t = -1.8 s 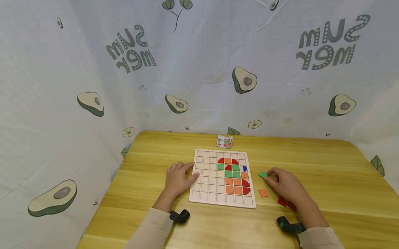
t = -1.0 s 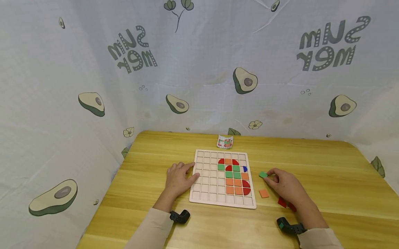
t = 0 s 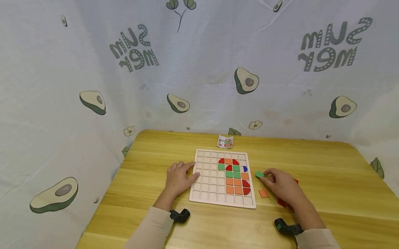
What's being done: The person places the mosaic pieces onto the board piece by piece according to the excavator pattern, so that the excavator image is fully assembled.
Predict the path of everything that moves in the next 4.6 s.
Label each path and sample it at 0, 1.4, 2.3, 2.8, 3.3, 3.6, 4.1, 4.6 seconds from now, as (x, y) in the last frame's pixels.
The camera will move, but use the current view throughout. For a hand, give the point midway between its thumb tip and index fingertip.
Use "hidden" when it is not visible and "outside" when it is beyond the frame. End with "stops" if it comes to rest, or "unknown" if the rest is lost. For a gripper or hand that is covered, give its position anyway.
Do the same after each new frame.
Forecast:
green square tile: (259, 175) (222, 175) stops
red quarter-circle tile: hidden (284, 192) (284, 192) (281, 189) (272, 187) (245, 185) (221, 182) (222, 182)
right hand: (270, 179) (243, 177) (297, 189) (291, 196) (280, 192) (252, 189) (228, 186) (229, 186)

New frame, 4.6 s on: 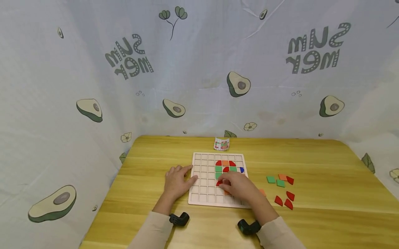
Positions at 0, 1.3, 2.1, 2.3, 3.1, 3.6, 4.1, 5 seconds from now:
red quarter-circle tile: (279, 201) (279, 201) (273, 195) (272, 193) (223, 192) (220, 189) stops
right hand: (226, 186) (288, 203) (282, 200) (281, 198) (233, 198) (228, 193) stops

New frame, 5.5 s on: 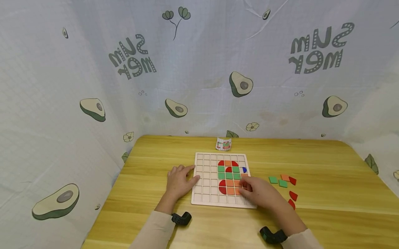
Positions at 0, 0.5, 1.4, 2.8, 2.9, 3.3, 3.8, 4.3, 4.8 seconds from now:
orange square tile: (264, 193) (264, 193) (264, 193) (263, 192) (263, 191) (247, 179) (217, 170) (213, 168) (214, 169)
red quarter-circle tile: (294, 196) (292, 197) (288, 198) hidden hidden hidden (272, 186) stops
right hand: (246, 191) (281, 196) (293, 202) (269, 195) (268, 194) (254, 184) (223, 173) (220, 170) (241, 172)

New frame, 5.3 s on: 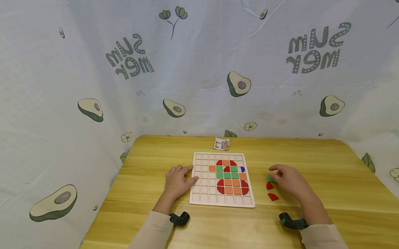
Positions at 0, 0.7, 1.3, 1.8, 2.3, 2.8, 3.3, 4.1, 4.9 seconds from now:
green square tile: (271, 179) (269, 178) (256, 176) (223, 172) (205, 168) stops
right hand: (277, 175) (280, 183) (266, 180) (233, 176) (213, 171) (213, 170) (231, 173) (275, 188) (270, 185)

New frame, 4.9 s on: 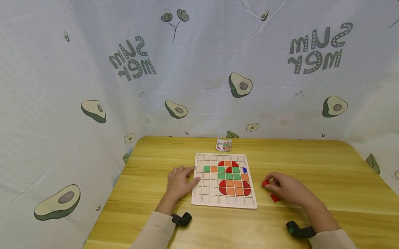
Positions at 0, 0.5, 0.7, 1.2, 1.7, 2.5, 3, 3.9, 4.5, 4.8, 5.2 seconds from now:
red quarter-circle tile: (266, 183) (237, 175) (225, 173) (200, 170) stops
green square tile: (282, 182) (282, 182) (282, 182) (282, 182) (282, 182) (282, 182) (282, 182) (282, 182) (267, 184) (266, 185) (252, 181)
orange square tile: (285, 176) (285, 176) (285, 176) (285, 176) (285, 176) (285, 176) (285, 176) (285, 176) (275, 184) stops
right hand: (272, 186) (245, 179) (232, 177) (207, 172) (206, 170) (239, 175) (285, 176) (294, 179) (275, 187) (273, 188) (260, 185)

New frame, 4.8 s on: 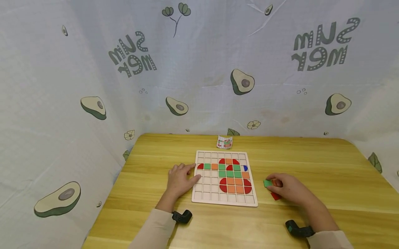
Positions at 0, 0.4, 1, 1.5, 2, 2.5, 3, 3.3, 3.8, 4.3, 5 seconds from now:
green square tile: (267, 183) (254, 179) (208, 180) (199, 171) stops
orange square tile: (276, 183) (276, 183) (276, 183) (276, 183) (276, 183) (276, 183) (276, 182) (276, 182) (276, 182) (274, 182) (241, 179)
right hand: (274, 186) (261, 183) (215, 182) (206, 174) (208, 174) (237, 173) (268, 179) (278, 183) (285, 184) (284, 186) (250, 183)

